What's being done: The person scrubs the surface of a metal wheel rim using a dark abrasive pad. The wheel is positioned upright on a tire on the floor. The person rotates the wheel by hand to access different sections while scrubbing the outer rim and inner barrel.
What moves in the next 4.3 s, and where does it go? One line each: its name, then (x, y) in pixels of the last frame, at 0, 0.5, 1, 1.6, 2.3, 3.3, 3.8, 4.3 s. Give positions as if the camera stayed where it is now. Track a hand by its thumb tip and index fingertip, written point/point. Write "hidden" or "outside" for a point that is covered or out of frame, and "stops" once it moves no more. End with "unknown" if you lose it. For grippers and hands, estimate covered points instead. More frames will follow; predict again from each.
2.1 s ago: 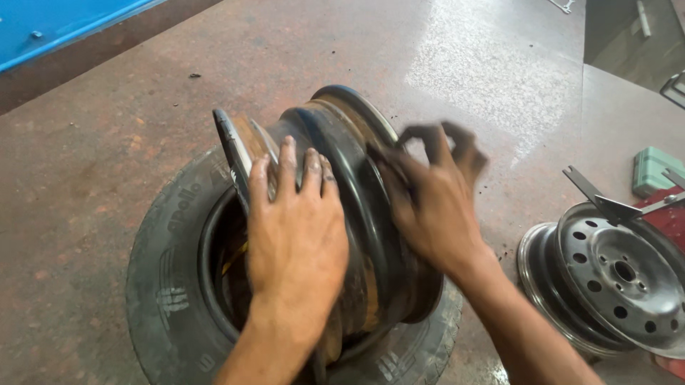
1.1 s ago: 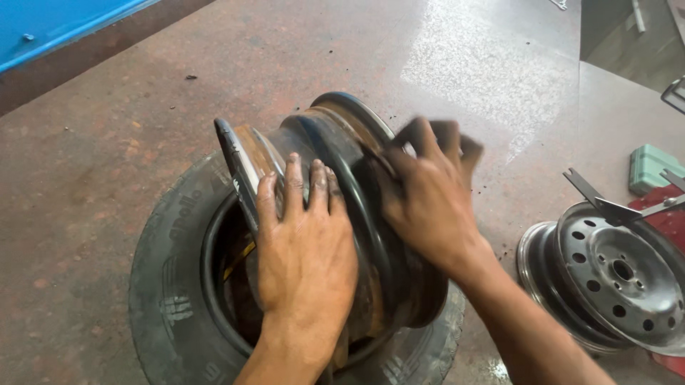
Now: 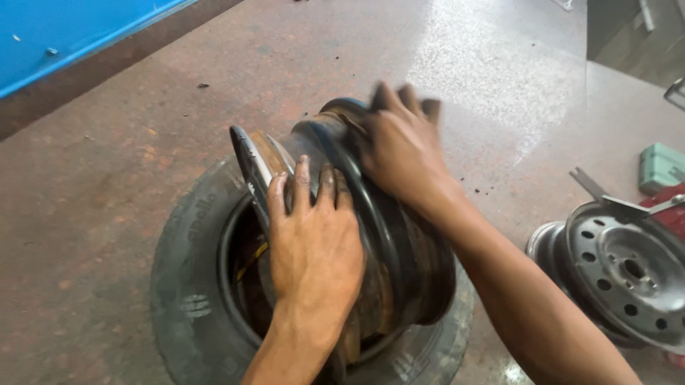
rusty black steel wheel rim: (351, 225) (335, 229) (344, 222) (344, 222) (338, 214) (336, 204) (337, 207) (341, 209)
dark abrasive pad: (358, 130) (480, 212) (458, 190) (419, 197) (400, 167) (367, 112) (396, 143) (389, 130)
left hand: (346, 212)/(337, 170) (386, 219)/(383, 176) (445, 197)/(427, 182) (418, 193)/(406, 170) (351, 198)/(327, 151) (355, 209)/(331, 152) stops
right hand: (363, 136)/(367, 136) (475, 219)/(465, 182) (487, 197)/(452, 184) (430, 204)/(419, 185) (381, 171)/(395, 157) (370, 121)/(377, 125) (383, 147)/(396, 149) (372, 132)/(387, 130)

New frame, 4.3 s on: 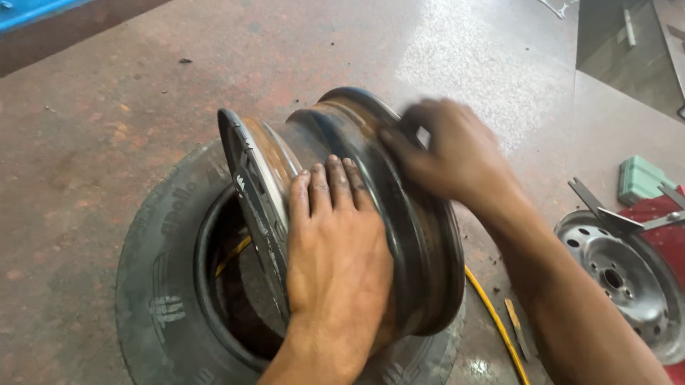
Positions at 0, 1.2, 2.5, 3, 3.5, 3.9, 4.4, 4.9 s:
rusty black steel wheel rim: (345, 216) (341, 220) (331, 219) (339, 231) (342, 232) (339, 231) (339, 228) (339, 222)
dark abrasive pad: (400, 133) (430, 220) (448, 252) (437, 247) (426, 202) (429, 247) (439, 237) (449, 221)
left hand: (365, 217)/(342, 155) (364, 215)/(344, 159) (368, 216)/(389, 181) (367, 214)/(372, 162) (366, 221)/(374, 171) stops
right hand: (383, 134)/(397, 132) (429, 229)/(434, 226) (428, 239)/(434, 235) (418, 235)/(422, 220) (413, 189)/(414, 179) (418, 242)/(415, 218) (426, 228)/(426, 209) (425, 202)/(440, 211)

